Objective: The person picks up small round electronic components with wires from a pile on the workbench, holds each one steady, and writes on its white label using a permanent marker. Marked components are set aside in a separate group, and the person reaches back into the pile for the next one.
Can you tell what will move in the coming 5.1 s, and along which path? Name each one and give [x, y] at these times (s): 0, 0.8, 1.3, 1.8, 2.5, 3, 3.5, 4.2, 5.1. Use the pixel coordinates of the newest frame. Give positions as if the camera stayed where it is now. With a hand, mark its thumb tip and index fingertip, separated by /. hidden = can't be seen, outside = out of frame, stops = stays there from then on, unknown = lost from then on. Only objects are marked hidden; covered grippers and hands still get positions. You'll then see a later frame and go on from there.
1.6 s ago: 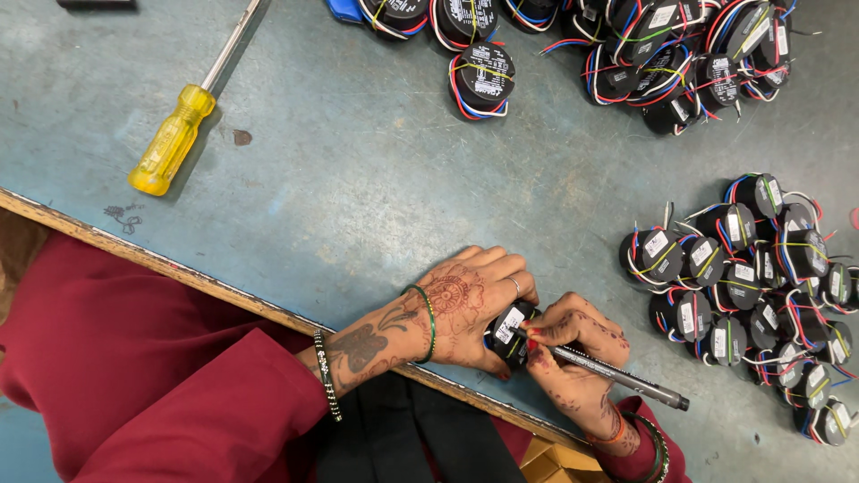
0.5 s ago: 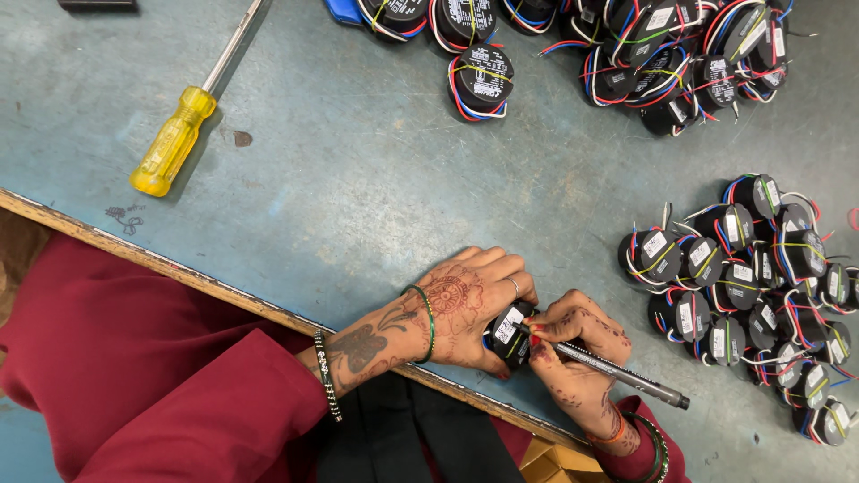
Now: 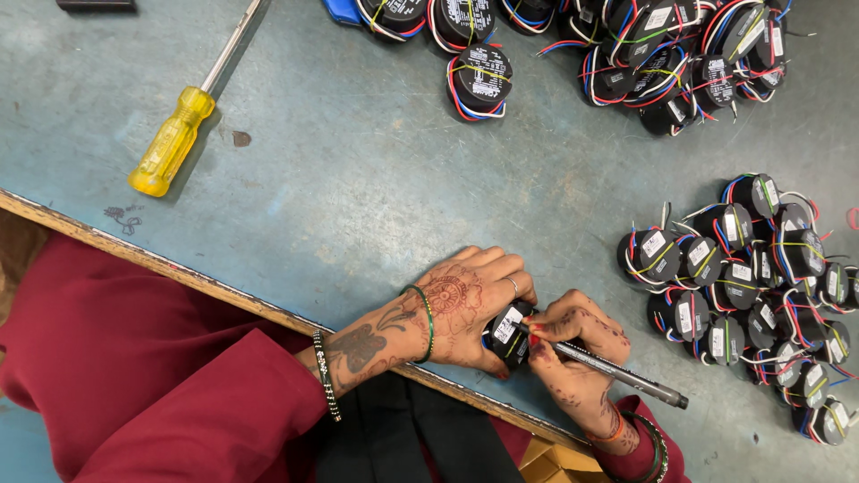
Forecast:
permanent marker: [615, 372] [566, 393] [536, 388] [532, 374] [554, 367] [593, 348] [614, 403] stops
round black wired component: [511, 333] [577, 259] [769, 297] stops
round black wired component: [481, 78] [481, 78] [481, 78] [467, 107] [486, 167] [508, 309] [514, 355] stops
left hand: [500, 378]/[523, 306] [551, 296]/[591, 232] [646, 132]/[680, 73] [409, 114]/[463, 87] [449, 204]/[474, 102] [482, 352]/[523, 276] [508, 398]/[516, 324] stops
right hand: [534, 339]/[543, 334] [498, 373]/[505, 367] [480, 362]/[490, 361] [479, 352]/[490, 351] [498, 347]/[505, 338] [528, 324]/[527, 317] [525, 380]/[535, 372] [527, 374]/[534, 367] [528, 371]/[537, 360]

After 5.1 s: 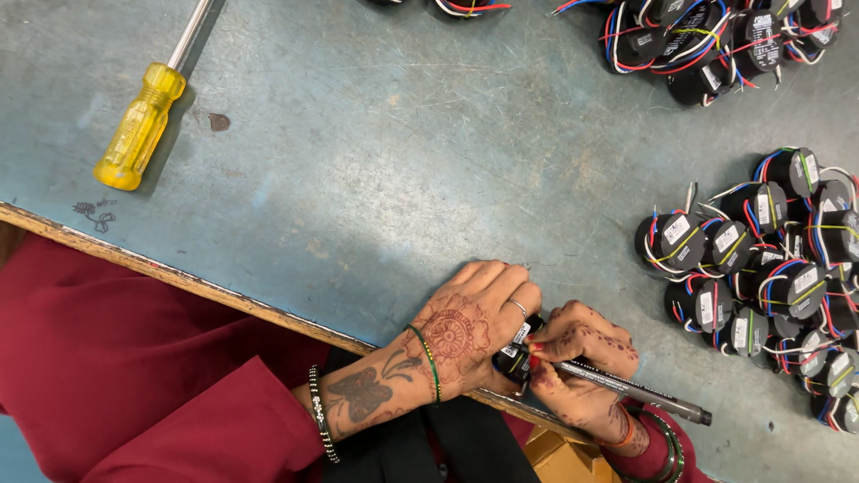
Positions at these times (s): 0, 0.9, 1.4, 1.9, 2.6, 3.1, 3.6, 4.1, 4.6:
permanent marker: [627, 388] [631, 379] [632, 377] [659, 330] [625, 283] [606, 258] [607, 256] [611, 266] [615, 369]
round black wired component: [518, 349] [518, 349] [518, 349] [518, 333] [712, 297] [852, 272] stops
round black wired component: [466, 4] [466, 4] [466, 4] [466, 4] [466, 4] [473, 40] [480, 72] [533, 258] [535, 329]
left hand: [513, 387]/[527, 311] [512, 387]/[527, 311] [513, 387]/[529, 309] [510, 374]/[528, 299] [770, 316]/outside outside [415, 99]/[452, 52] [469, 275]/[504, 196] [513, 367]/[554, 274]
right hand: [535, 359]/[545, 349] [538, 346]/[550, 341] [537, 343]/[548, 340] [602, 311]/[598, 312] [561, 246]/[558, 253] [565, 235]/[563, 242] [567, 235]/[568, 241] [568, 247]/[568, 253] [532, 343]/[540, 333]

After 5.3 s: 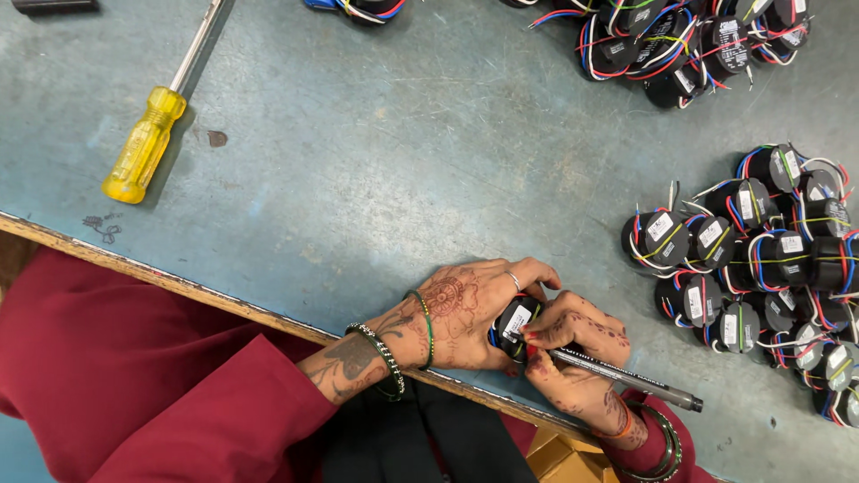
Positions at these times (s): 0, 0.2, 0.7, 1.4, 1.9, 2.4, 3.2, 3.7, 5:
permanent marker: [620, 377] [618, 373] [620, 372] [621, 368] [618, 364] [619, 364] [587, 276] hidden [578, 265]
round black wired component: [518, 325] [518, 325] [518, 325] [517, 326] [515, 327] [516, 327] outside outside hidden
left hand: [512, 373]/[550, 285] [512, 373]/[550, 285] [514, 372]/[549, 286] [512, 372]/[548, 287] [512, 374]/[549, 289] [510, 376]/[549, 288] [697, 291]/[770, 177] [759, 347]/outside outside
right hand: [529, 348]/[540, 342] [527, 343]/[539, 338] [534, 344]/[541, 336] [534, 344]/[543, 335] [535, 336]/[544, 328] [538, 338]/[547, 330] [551, 244]/[542, 242] [511, 247]/[492, 247] [535, 247]/[534, 251]

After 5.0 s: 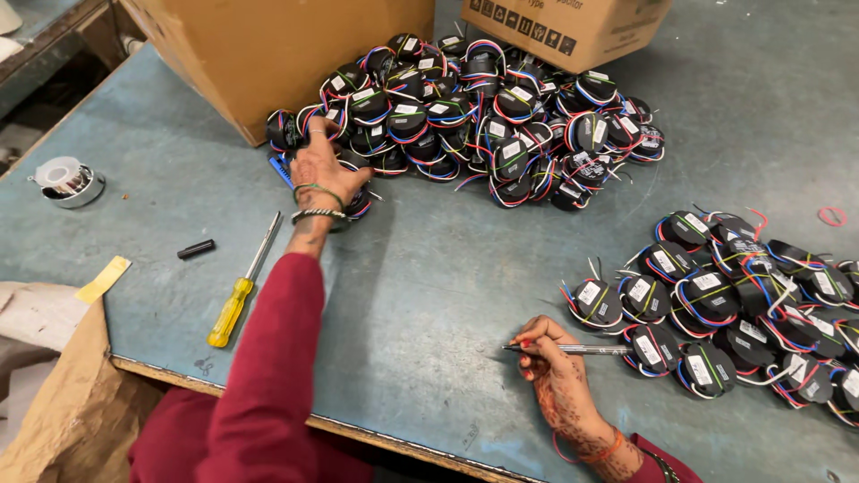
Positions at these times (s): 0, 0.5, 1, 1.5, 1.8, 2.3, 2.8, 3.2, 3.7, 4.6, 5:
permanent marker: [570, 349] [593, 362] [593, 374] [605, 367] [604, 373] [607, 375] [598, 395] [599, 452] [594, 451] [600, 445] [594, 439]
round black wired component: [319, 134] [462, 361] [463, 368] [465, 363] [469, 367] [470, 383] [453, 372] [465, 386] stops
left hand: [372, 170]/[333, 128] [461, 403]/[464, 331] [485, 409]/[475, 342] [463, 355]/[450, 337] [489, 417]/[483, 344] [474, 430]/[509, 346] [482, 435]/[480, 318] [483, 432]/[491, 341] stops
right hand: [529, 341]/[528, 345] [551, 355]/[550, 355] [558, 371]/[548, 368] [569, 363]/[561, 359] [567, 367]/[555, 361] [571, 369]/[562, 362] [548, 386]/[547, 376] [528, 439]/[532, 426] [518, 434]/[526, 424] [526, 434]/[532, 419] [524, 427]/[531, 414]

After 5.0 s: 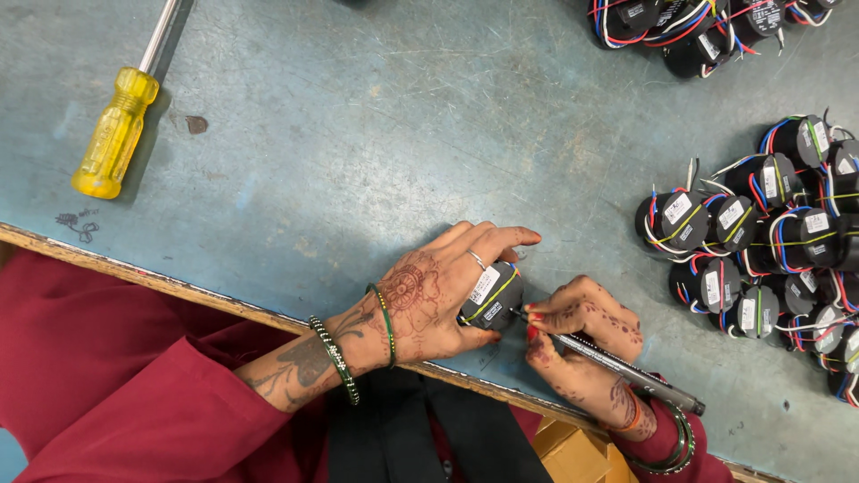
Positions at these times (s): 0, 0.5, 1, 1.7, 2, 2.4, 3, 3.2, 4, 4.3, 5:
permanent marker: [613, 364] [615, 361] [612, 355] [628, 345] [626, 339] [628, 339] [631, 324] [614, 347] [610, 368] stops
round black wired component: [491, 295] [490, 295] [486, 294] [475, 264] [471, 266] [473, 283] [476, 289] [493, 317] [507, 326] stops
left hand: [489, 340]/[534, 237] [492, 341]/[534, 237] [488, 341]/[532, 236] [466, 299]/[529, 222] [451, 305]/[533, 216] [478, 337]/[516, 196] [471, 341]/[521, 200] [485, 375]/[535, 231] [503, 380]/[548, 236] stops
right hand: [530, 332]/[543, 322] [533, 328]/[547, 320] [530, 326]/[545, 317] [557, 314]/[561, 307] [556, 311]/[560, 302] [561, 313]/[561, 304] [572, 302]/[569, 287] [549, 321]/[546, 308] [523, 349]/[531, 335] [521, 351]/[530, 338] [522, 343]/[533, 331]

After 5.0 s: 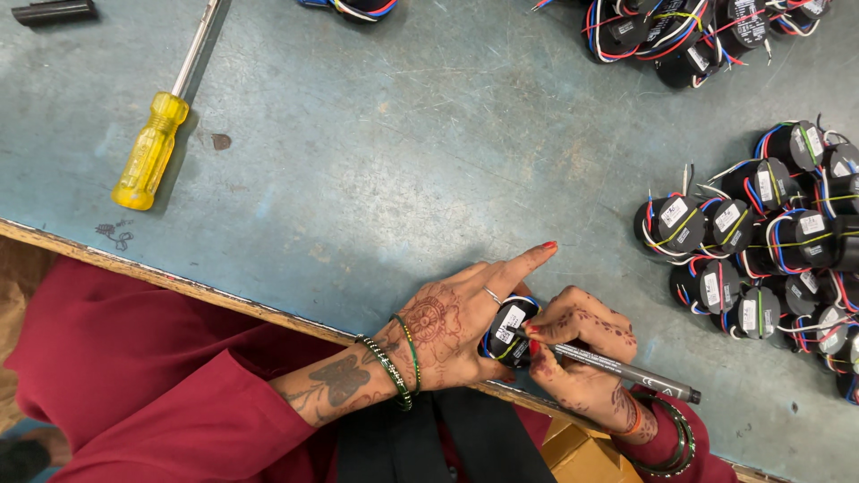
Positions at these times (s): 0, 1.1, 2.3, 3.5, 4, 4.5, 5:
permanent marker: [613, 368] [616, 355] [557, 277] [549, 265] [589, 316] [626, 353] [633, 363]
round black wired component: [511, 331] [513, 333] [667, 115] outside hidden hidden hidden
round black wired component: outside outside outside outside [482, 277] [527, 317] [529, 318]
left hand: [507, 384]/[549, 241] [507, 385]/[549, 242] [621, 148]/outside [577, 8]/outside [501, 325]/[519, 206] [539, 358]/[561, 238] [539, 355]/[560, 241]
right hand: [528, 346]/[538, 335] [538, 333]/[544, 323] [516, 255]/[507, 252] [508, 246]/[500, 246] [523, 300]/[523, 289] [537, 334]/[549, 325] [541, 338]/[554, 331]

